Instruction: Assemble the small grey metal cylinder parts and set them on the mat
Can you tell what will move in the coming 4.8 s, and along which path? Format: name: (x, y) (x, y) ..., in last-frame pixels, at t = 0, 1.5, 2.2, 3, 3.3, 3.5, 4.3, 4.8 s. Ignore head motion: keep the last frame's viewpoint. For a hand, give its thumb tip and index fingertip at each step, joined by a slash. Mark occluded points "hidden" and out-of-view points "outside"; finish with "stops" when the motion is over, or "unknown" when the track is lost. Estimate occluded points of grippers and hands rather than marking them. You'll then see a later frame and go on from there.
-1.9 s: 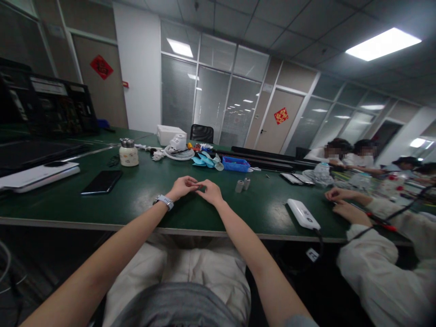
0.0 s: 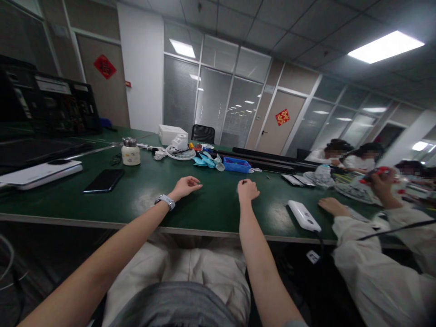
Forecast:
grey metal cylinder: hidden (239, 182) (230, 180) stops
right hand: (244, 181)/(245, 182) (237, 186)/(243, 181) (241, 181)/(246, 176) (241, 179)/(240, 183) (239, 178)/(238, 182) (237, 178)/(236, 180) (238, 171)/(237, 172) (233, 175)/(235, 176)

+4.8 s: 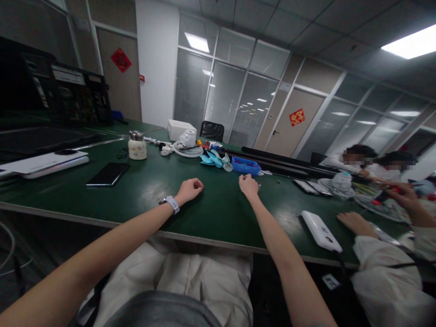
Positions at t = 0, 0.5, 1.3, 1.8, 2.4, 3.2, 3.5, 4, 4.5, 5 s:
grey metal cylinder: (259, 187) (259, 187) hidden hidden hidden hidden hidden (258, 186) (246, 187) (200, 184)
left hand: (202, 188)/(203, 188) (201, 189)/(203, 188) (201, 190)/(203, 188) (200, 189)/(203, 188) (200, 189)/(202, 188) (200, 190)/(202, 189) (200, 190)/(202, 189) (201, 189)/(202, 187) (205, 187)/(204, 185) (202, 178)/(202, 177)
right hand: (242, 177)/(244, 178) (239, 180)/(244, 181) (248, 174)/(249, 174) (247, 172)/(249, 170) (243, 175)/(244, 177) (241, 181)/(245, 177) (247, 181)/(249, 179) (250, 189)/(260, 182) (241, 190)/(245, 188) (196, 187)/(202, 181)

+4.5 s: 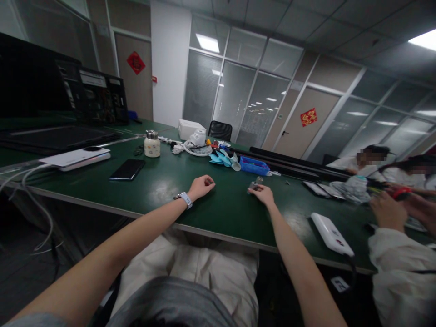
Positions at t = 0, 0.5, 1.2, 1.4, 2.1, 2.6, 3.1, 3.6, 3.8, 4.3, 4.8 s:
grey metal cylinder: (254, 186) (210, 182) (212, 181) (213, 182) (220, 181) (221, 181) (228, 180) (225, 180) (224, 179) (220, 182) (220, 182)
left hand: (215, 185)/(213, 183) (212, 176)/(212, 175) (205, 181)/(204, 180) (205, 183)/(203, 182) (201, 176)/(200, 176) stops
right hand: (249, 190)/(253, 187) (206, 184)/(212, 179) (205, 184)/(213, 183) (205, 185)/(213, 182) (220, 175)/(218, 183) (222, 175)/(219, 182) (234, 175)/(225, 179) (228, 174)/(224, 179) (224, 176)/(221, 179) (211, 185)/(216, 180) (213, 187)/(217, 179)

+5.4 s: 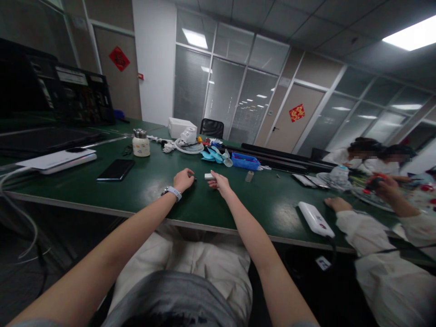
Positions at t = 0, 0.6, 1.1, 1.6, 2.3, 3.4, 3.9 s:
grey metal cylinder: (209, 176) (210, 177) (210, 178) (213, 178) (214, 178) (261, 184) (261, 184)
left hand: (192, 177)/(193, 175) (192, 177)/(193, 175) (192, 178)/(193, 175) (192, 178)/(193, 175) (193, 177)/(193, 175) (199, 181)/(197, 176) (205, 184)/(205, 178)
right hand: (210, 171)/(210, 176) (206, 176)/(207, 175) (203, 183)/(208, 178) (205, 184)/(210, 176) (208, 182)/(212, 176) (245, 174)/(251, 169) (205, 186)/(205, 183)

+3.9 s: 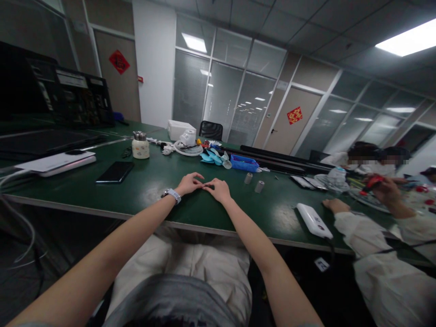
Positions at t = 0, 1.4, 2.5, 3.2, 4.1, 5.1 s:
grey metal cylinder: (249, 178) (249, 178) (249, 178) (203, 178) (197, 182) (197, 180)
left hand: (204, 186)/(204, 180) (203, 185)/(201, 182) (203, 185)/(201, 183) (202, 174)/(201, 172) (202, 173)/(199, 172) (196, 173)/(191, 170)
right hand: (204, 188)/(204, 185) (264, 181)/(264, 180) (236, 179)/(245, 176) (196, 189)/(198, 180) (191, 192)/(191, 187) (192, 191)/(191, 185)

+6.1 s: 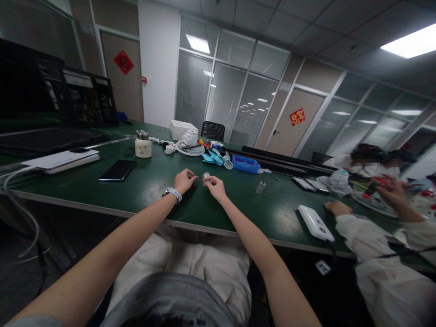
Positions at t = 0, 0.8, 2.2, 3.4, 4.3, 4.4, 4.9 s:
grey metal cylinder: (206, 179) (211, 178) (223, 180) stops
left hand: (197, 176)/(193, 176) (208, 180)/(205, 171) (203, 174)/(200, 174) (201, 179)/(200, 178) (201, 182)/(201, 181) stops
right hand: (204, 181)/(204, 180) (215, 176)/(209, 177) (225, 174)/(219, 176) (225, 172)/(215, 175) stops

